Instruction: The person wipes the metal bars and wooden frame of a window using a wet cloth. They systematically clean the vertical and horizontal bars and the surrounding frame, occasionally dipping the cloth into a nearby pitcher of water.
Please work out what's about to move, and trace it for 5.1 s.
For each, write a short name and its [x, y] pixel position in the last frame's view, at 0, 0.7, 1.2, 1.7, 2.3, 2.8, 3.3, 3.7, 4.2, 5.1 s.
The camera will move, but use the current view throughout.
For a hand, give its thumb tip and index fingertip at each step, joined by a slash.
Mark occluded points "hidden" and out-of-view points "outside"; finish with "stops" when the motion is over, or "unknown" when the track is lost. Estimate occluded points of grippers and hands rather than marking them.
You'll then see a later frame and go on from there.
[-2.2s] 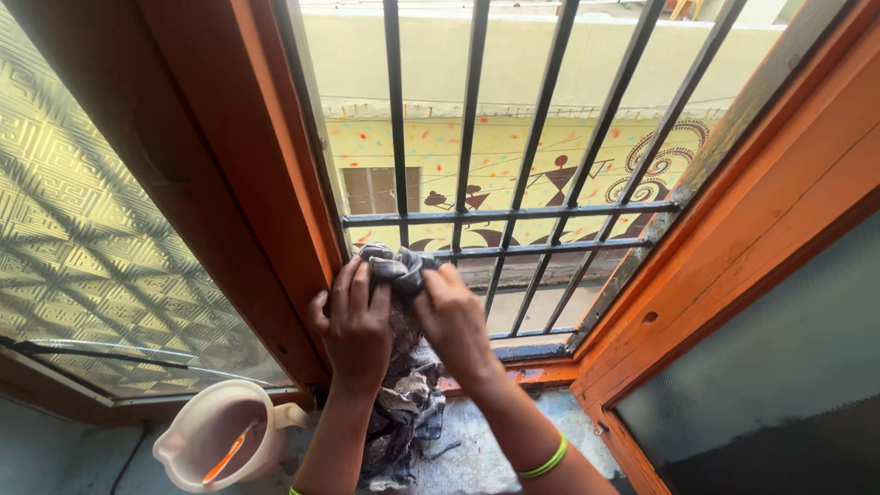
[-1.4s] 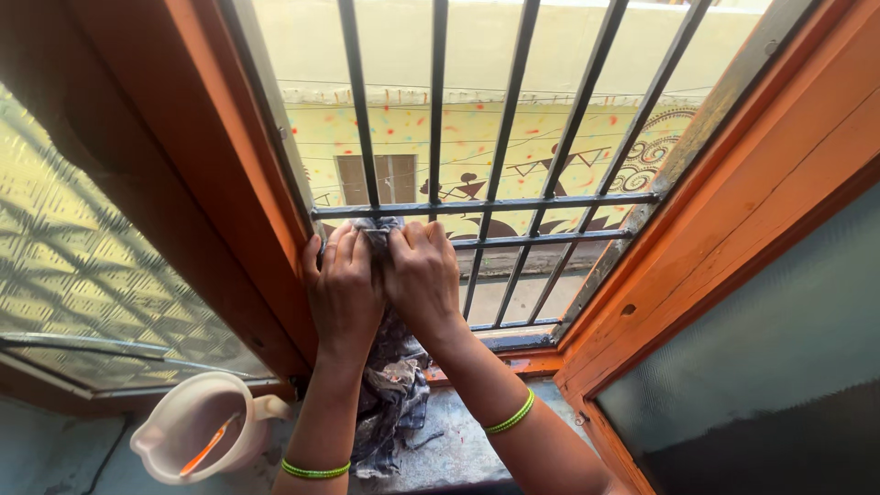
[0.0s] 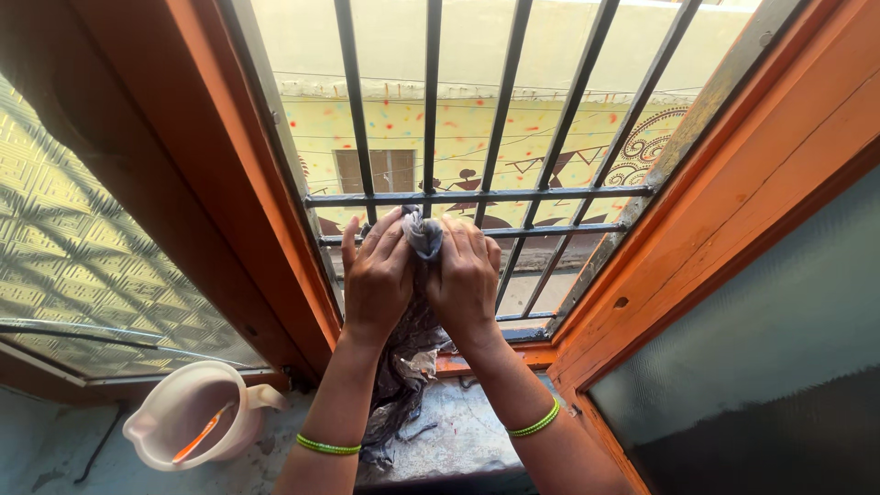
grey-purple patterned cloth: [413, 337] [456, 357] [468, 333] [472, 342] [468, 340] [517, 340] [511, 327] [510, 328] [497, 328] [510, 322]
left hand: [411, 246]/[414, 229] [460, 262]/[460, 237] [459, 263]/[463, 248] [469, 250]/[466, 228] [462, 250]/[461, 238] [514, 241]/[511, 210] [507, 244]/[512, 230] [507, 248]/[508, 233] [512, 249]/[511, 231] [514, 246]/[513, 226]
right hand: [427, 253]/[436, 221] [476, 262]/[476, 228] [508, 272]/[511, 244] [483, 232]/[499, 215] [489, 261]/[491, 253] [540, 233]/[550, 214] [528, 232]/[538, 215] [528, 235]/[541, 219] [525, 245]/[545, 219] [536, 250]/[546, 220]

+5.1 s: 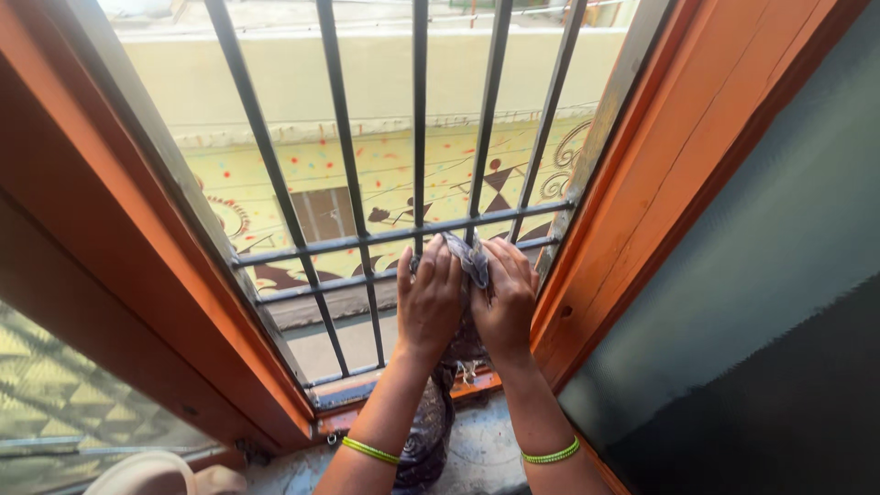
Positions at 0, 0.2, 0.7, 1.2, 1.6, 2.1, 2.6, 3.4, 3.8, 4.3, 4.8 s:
grey-purple patterned cloth: [463, 346] [465, 349] [464, 345] [501, 335] [502, 344] [494, 353] [499, 354] [495, 355] [468, 402] [464, 402] [466, 422]
left hand: [457, 273]/[453, 254] [458, 268]/[456, 253] [458, 267]/[455, 255] [510, 262]/[511, 246] [506, 265]/[502, 237] [501, 267]/[504, 245] [509, 277]/[514, 264] [500, 312]/[505, 298] [501, 297]/[501, 268] [495, 295]/[492, 273] [484, 322]/[482, 303]
right hand: [477, 274]/[482, 245] [475, 272]/[482, 245] [474, 274]/[481, 245] [535, 260]/[549, 227] [519, 249]/[527, 230] [521, 258]/[530, 239] [531, 272]/[544, 241] [520, 303]/[531, 279] [515, 275]/[510, 257] [503, 273]/[502, 266] [491, 303]/[494, 290]

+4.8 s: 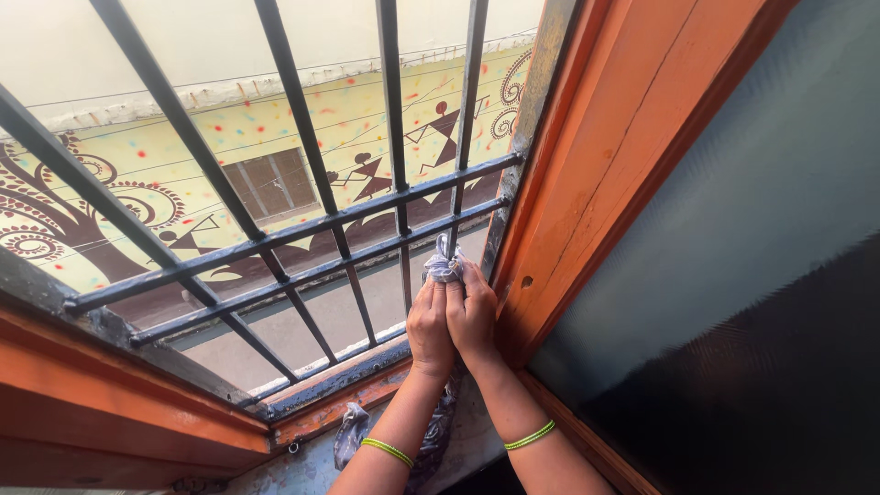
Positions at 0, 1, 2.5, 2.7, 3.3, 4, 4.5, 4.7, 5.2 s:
grey-purple patterned cloth: [439, 412] [444, 419] [449, 424] [446, 421] [449, 427] [451, 414] [454, 414] stops
left hand: [446, 294]/[442, 273] [443, 336]/[441, 321] [443, 361]/[444, 336] [442, 344]/[441, 321] [441, 361]/[445, 347] [506, 264]/[505, 238] [484, 310]/[474, 276] [435, 302]/[473, 272] [447, 261]/[488, 235]
right hand: [452, 274]/[453, 258] [456, 318]/[457, 302] [472, 343]/[469, 318] [455, 326]/[457, 300] [463, 346]/[465, 319] [466, 260]/[492, 229] [438, 312]/[473, 284] [436, 312]/[473, 285] [440, 263]/[494, 221]

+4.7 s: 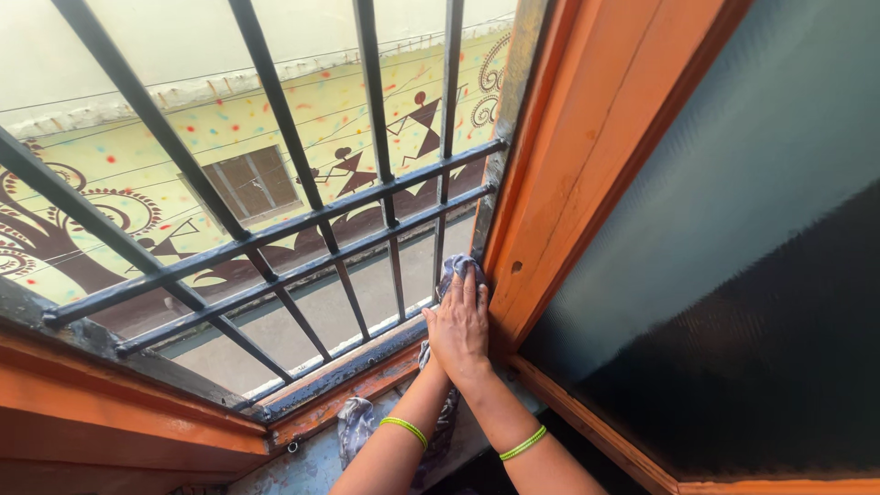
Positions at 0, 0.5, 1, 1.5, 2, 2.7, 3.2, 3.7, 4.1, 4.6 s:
grey-purple patterned cloth: [445, 410] [451, 409] [450, 408] [449, 420] [449, 431] [444, 428] [433, 424] [407, 423] [408, 424] [407, 412]
left hand: [421, 299]/[457, 266] [431, 257]/[470, 229] [431, 285]/[461, 260] [470, 317]/[460, 291] [464, 343]/[463, 320] [435, 347]/[430, 311] [415, 379]/[417, 365] [391, 287]/[380, 257] [399, 299]/[377, 270] [392, 319]/[378, 293]
right hand: [423, 309]/[458, 280] [424, 259]/[475, 215] [419, 296]/[464, 256] [423, 317]/[450, 290] [437, 324]/[450, 308] [433, 310]/[448, 287] [438, 349]/[440, 346] [406, 249]/[406, 246] [373, 261]/[384, 247] [382, 293]/[392, 282]

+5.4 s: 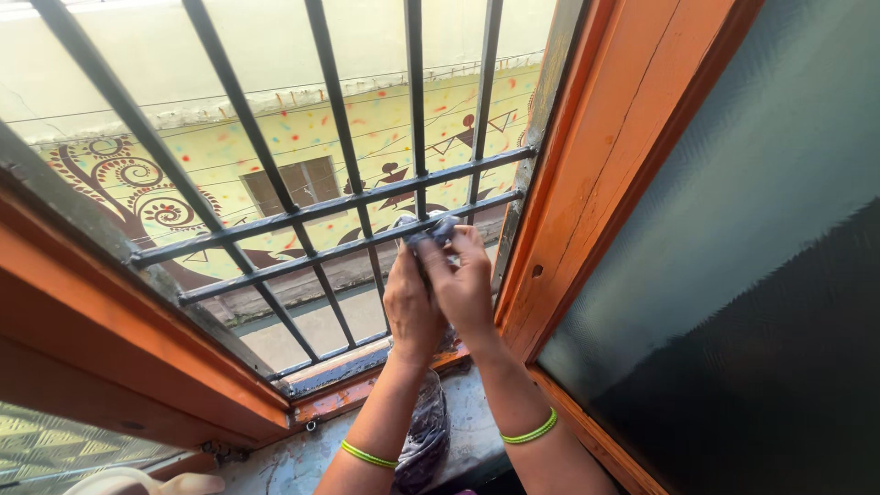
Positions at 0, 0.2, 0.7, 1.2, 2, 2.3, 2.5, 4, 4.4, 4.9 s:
grey-purple patterned cloth: [428, 399] [429, 393] [426, 395] [431, 408] [427, 405] [431, 402] [433, 399] [401, 389] [406, 407] [402, 412]
left hand: [433, 261]/[417, 241] [434, 269]/[419, 250] [425, 306]/[409, 276] [416, 334]/[412, 316] [411, 342]/[403, 319] [418, 332]/[416, 323] [419, 333]/[416, 325] [380, 310]/[369, 289] [378, 344]/[375, 324] [376, 348]/[375, 328]
right hand: [424, 243]/[425, 243] [413, 242]/[422, 249] [409, 275]/[419, 279] [412, 317]/[427, 317] [427, 330]/[443, 311] [432, 317]/[430, 304] [430, 319]/[432, 307] [362, 286]/[369, 278] [372, 322]/[384, 321] [386, 336]/[391, 330]

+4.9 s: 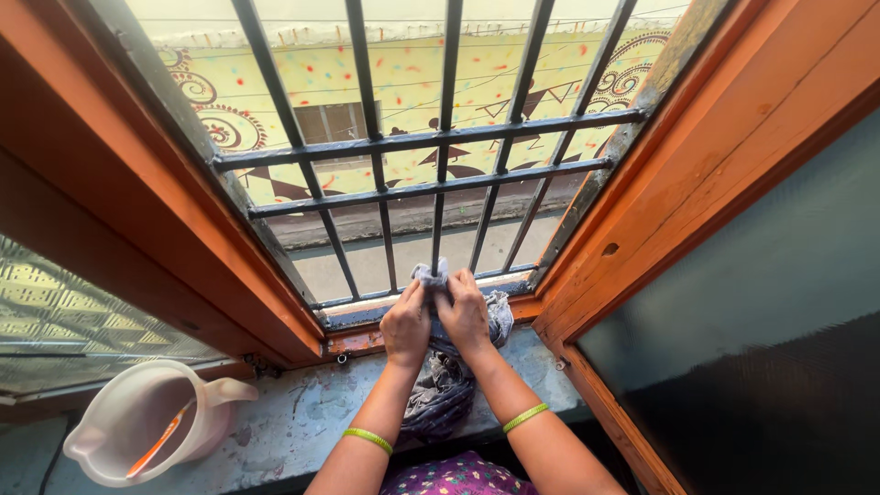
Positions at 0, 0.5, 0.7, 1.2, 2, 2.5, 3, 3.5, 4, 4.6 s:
grey-purple patterned cloth: [440, 368] [440, 380] [440, 379] [454, 377] [422, 362] [410, 342] [409, 337] [410, 335] [415, 340] [408, 361]
left hand: [423, 300]/[424, 279] [423, 307]/[416, 279] [419, 309]/[415, 280] [445, 313]/[446, 298] [387, 296]/[387, 277] [384, 235]/[368, 209] [388, 272]/[376, 244] [396, 234]/[366, 203] [398, 247]/[374, 224] [387, 293]/[376, 269]
right hand: [436, 290]/[442, 284] [435, 297]/[438, 274] [434, 303]/[437, 281] [461, 303]/[464, 276] [424, 293]/[423, 270] [390, 210]/[389, 202] [398, 245]/[391, 224] [400, 201]/[404, 197] [371, 208]/[390, 219] [373, 257]/[384, 255]

